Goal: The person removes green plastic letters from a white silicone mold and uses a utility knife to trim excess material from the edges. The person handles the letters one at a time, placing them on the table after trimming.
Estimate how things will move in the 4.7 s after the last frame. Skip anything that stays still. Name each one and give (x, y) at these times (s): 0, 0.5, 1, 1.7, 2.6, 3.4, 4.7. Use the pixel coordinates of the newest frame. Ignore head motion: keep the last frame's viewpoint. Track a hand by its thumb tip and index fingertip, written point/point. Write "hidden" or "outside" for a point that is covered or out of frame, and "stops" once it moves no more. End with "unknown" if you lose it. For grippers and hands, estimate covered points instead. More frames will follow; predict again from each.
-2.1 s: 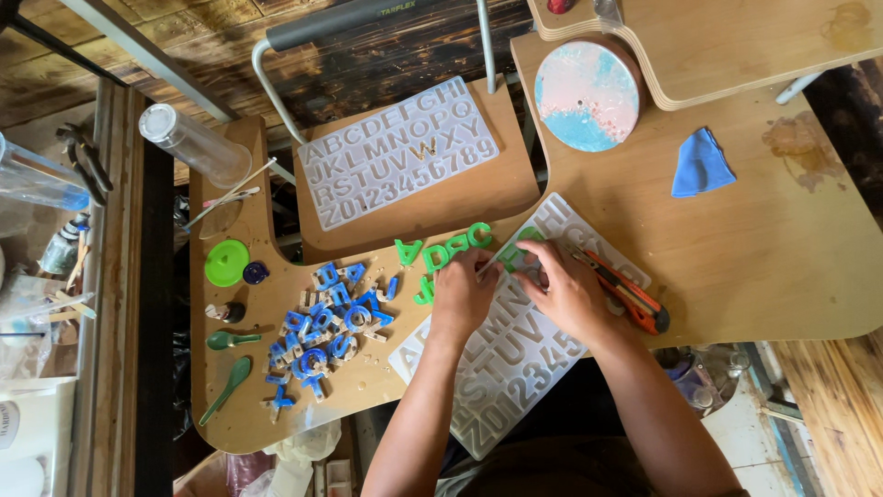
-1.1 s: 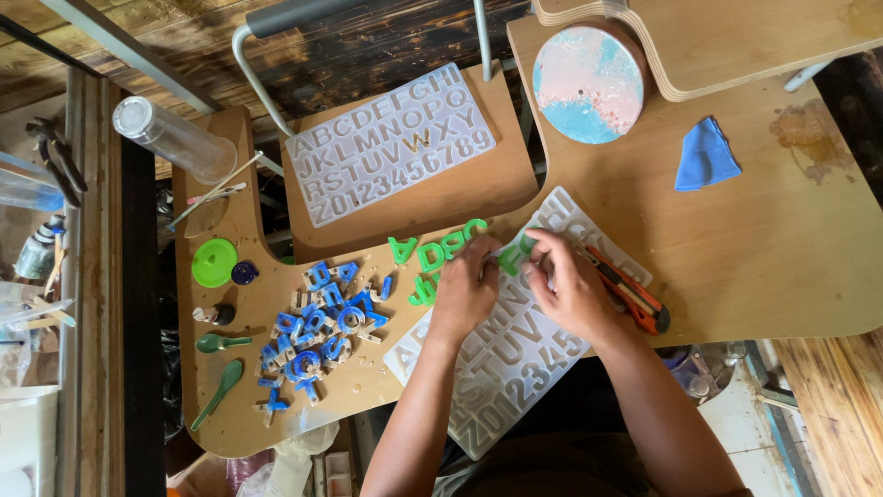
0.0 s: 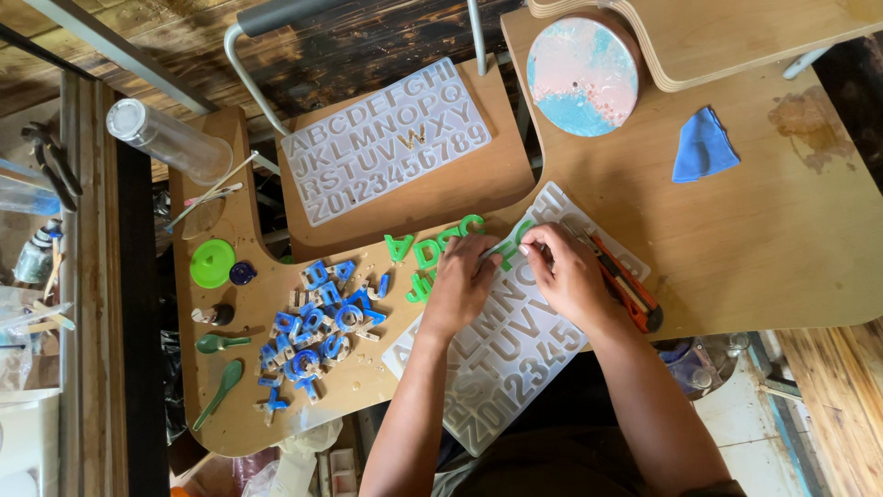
right hand: (524, 245)/(524, 242) (526, 249)/(525, 243) (512, 277)/(519, 245) (509, 280)/(516, 245) (512, 282)/(517, 260) (507, 280)/(512, 260) (505, 281)/(506, 253)

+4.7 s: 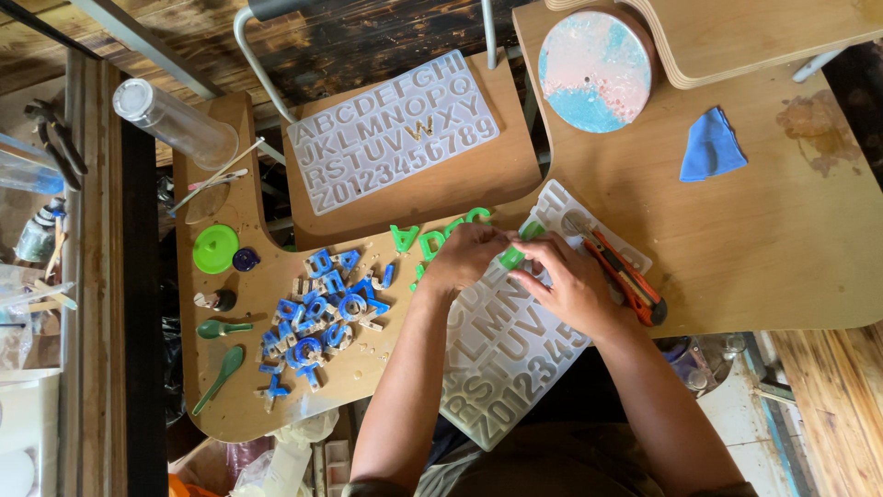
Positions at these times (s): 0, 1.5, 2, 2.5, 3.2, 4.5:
white silicone alphabet mold: (519, 318) (519, 319) (522, 320) (517, 323) (507, 331) (507, 331)
green plastic letter F: (510, 257) (515, 258) (523, 258) (540, 255) (485, 339) (492, 362)
left hand: (505, 240)/(509, 250) (517, 242)/(513, 242) (508, 240)/(507, 241) (502, 268)/(499, 241) (469, 353)/(461, 336) (473, 382)/(457, 364)
right hand: (512, 273)/(514, 244) (512, 268)/(522, 247) (517, 267)/(525, 252) (527, 266)/(537, 265) (507, 358)/(489, 316) (520, 367)/(512, 350)

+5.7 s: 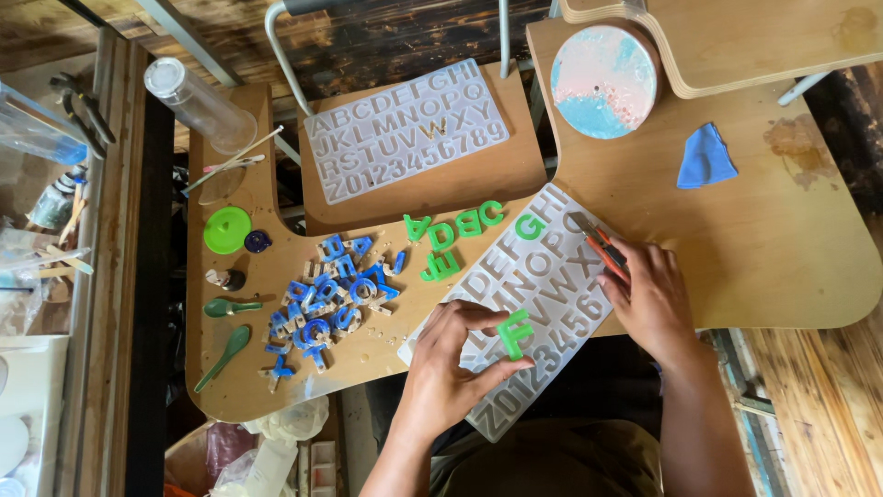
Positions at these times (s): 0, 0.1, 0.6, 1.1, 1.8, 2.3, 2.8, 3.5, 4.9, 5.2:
green plastic letter F: (515, 333) (515, 334) (515, 351) (517, 367) (511, 359) (514, 360) (518, 362) (515, 361) (502, 350) (495, 349)
orange and black utility knife: (607, 257) (604, 259) (612, 344) (567, 365) (563, 368) (557, 366) (554, 370) hidden (560, 367) (560, 354)
left hand: (526, 368)/(501, 323) (528, 371)/(502, 323) (531, 391)/(505, 334) (533, 410)/(505, 348) (528, 398)/(500, 337) (530, 400)/(503, 339) (529, 399)/(513, 339) (528, 403)/(510, 339) (501, 353)/(520, 345) (508, 364)/(511, 350)
right hand: (602, 277)/(614, 239) (607, 274)/(613, 237) (627, 348)/(588, 323) (559, 384)/(544, 359) (561, 376)/(545, 366) (550, 377)/(540, 377) (546, 381)/(542, 387) (548, 389)/(546, 392) (526, 371)/(534, 361) (569, 365)/(540, 350)

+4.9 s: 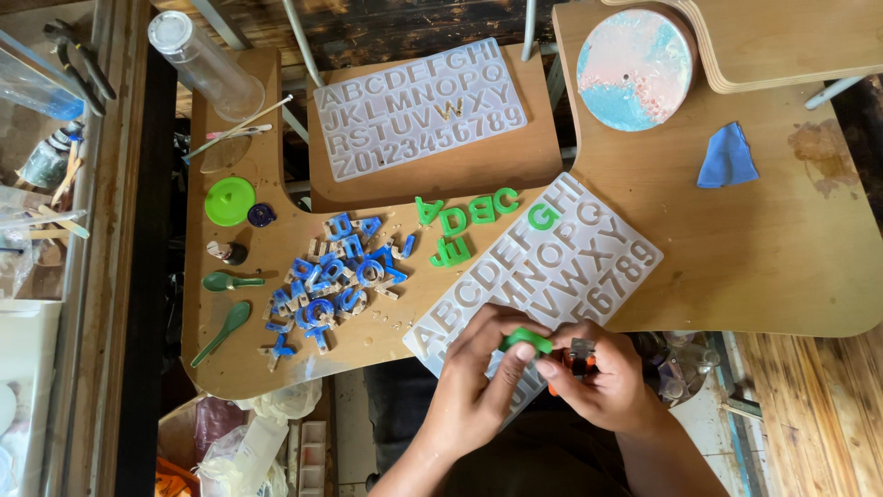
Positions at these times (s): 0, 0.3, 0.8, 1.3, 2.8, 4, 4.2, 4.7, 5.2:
green plastic letter F: (527, 341) (515, 340) (526, 369) (522, 372) (531, 322) (517, 341) (517, 342) (523, 363) (521, 360)
orange and black utility knife: (577, 362) (579, 348) (596, 372) (588, 368) (591, 338) (574, 358) (577, 357) (586, 289) (586, 355)
left hand: (527, 344)/(544, 337) (529, 356)/(532, 342) (558, 414)/(537, 372) (551, 409)/(535, 376) (540, 351)/(522, 285) (540, 374)/(539, 312) (542, 373)/(534, 318) (544, 375)/(527, 350) (529, 384)/(513, 313)
right hand: (544, 364)/(552, 354) (594, 361)/(561, 343) (572, 406)/(557, 372) (563, 398)/(551, 368) (555, 333)/(560, 329) (553, 374)/(548, 350) (553, 374)/(549, 346) (578, 302)/(578, 275) (546, 363)/(534, 348)

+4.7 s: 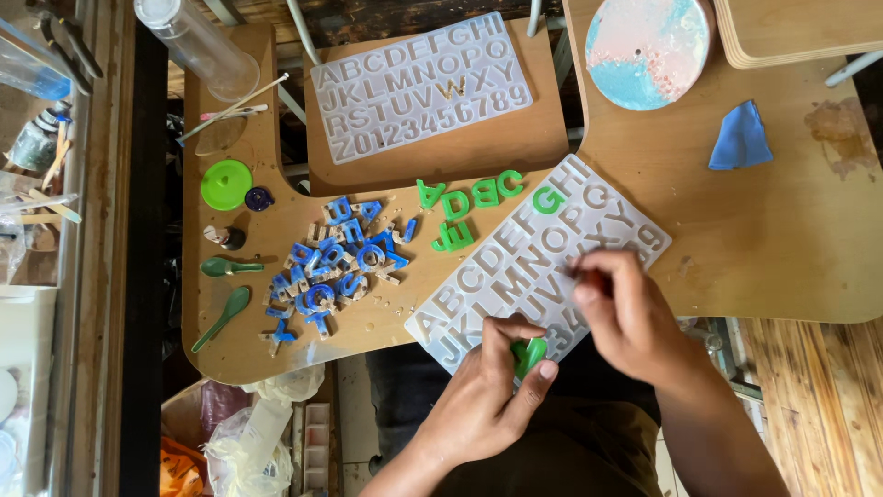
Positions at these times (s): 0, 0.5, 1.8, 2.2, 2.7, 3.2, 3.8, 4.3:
green plastic letter F: (528, 355) (526, 351) (513, 323) (515, 328) (527, 319) (525, 318) (506, 293) (516, 305)
orange and black utility knife: (593, 279) (593, 346) (566, 351) (574, 334) (584, 325) (584, 323) (593, 376) (560, 333)
left hand: (549, 367)/(532, 340) (534, 376)/(518, 303) (538, 368)/(529, 311) (524, 344)/(517, 309) (541, 357)/(531, 298) (531, 343)/(522, 294) (514, 322)/(505, 277) (519, 335)/(512, 285)
right hand: (585, 292)/(585, 264) (551, 354)/(539, 338) (543, 346)/(538, 330) (552, 356)/(529, 289) (538, 325)/(530, 286) (541, 320)/(530, 297) (595, 383)/(569, 368) (549, 350)/(531, 318)

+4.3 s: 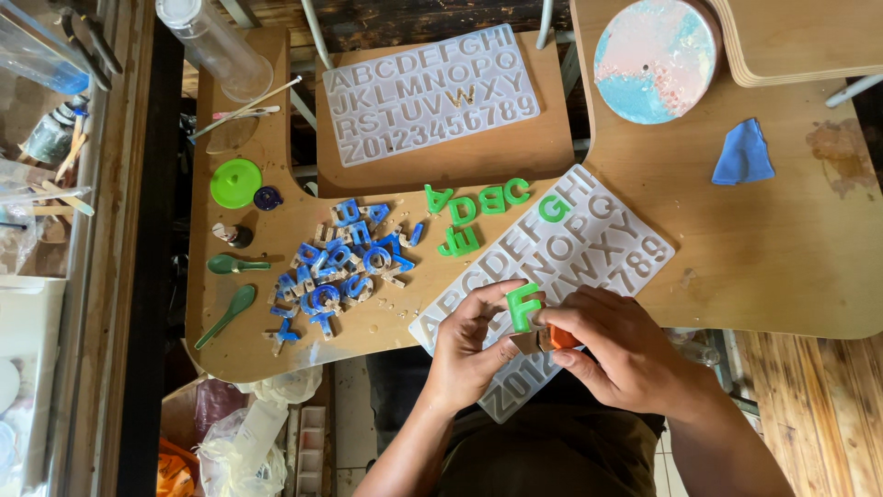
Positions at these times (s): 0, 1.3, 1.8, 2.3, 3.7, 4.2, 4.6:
green plastic letter F: (523, 306) (531, 314) (531, 311) (526, 304) (495, 221) (491, 219) hidden
orange and black utility knife: (566, 335) (572, 304) (565, 316) (571, 308) (613, 266) (621, 267) (622, 268)
left hand: (526, 336)/(520, 287) (555, 345)/(519, 303) (553, 342)/(519, 299) (549, 337)/(517, 288) (503, 239)/(493, 208) (560, 199)/(541, 192) (570, 196)/(562, 194)
right hand: (555, 352)/(538, 320) (587, 295)/(565, 304) (560, 305)/(540, 307) (585, 312)/(552, 298) (571, 275)/(566, 250) (565, 279)/(565, 263) (559, 269)/(562, 244)

